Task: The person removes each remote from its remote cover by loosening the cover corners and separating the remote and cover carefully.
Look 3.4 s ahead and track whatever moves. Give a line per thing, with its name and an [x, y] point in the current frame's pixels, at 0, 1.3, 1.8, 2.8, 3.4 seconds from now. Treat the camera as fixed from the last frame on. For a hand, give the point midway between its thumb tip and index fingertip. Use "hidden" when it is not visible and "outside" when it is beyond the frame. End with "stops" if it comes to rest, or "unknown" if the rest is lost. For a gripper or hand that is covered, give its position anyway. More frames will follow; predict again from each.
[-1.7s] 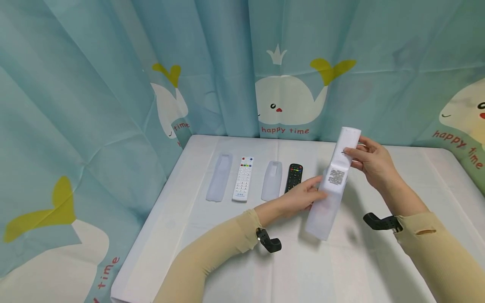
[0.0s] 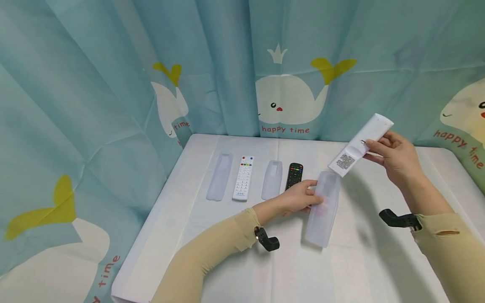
long white remote control: [361, 145] [362, 158] [359, 166] [355, 182] [354, 188]
long translucent remote cover: [323, 209] [319, 189] [323, 186] [325, 186] [327, 189]
left hand: [323, 192] [315, 175] [318, 172] [320, 173] [323, 176]
right hand: [371, 137] [365, 161] [362, 167] [365, 189] [368, 195]

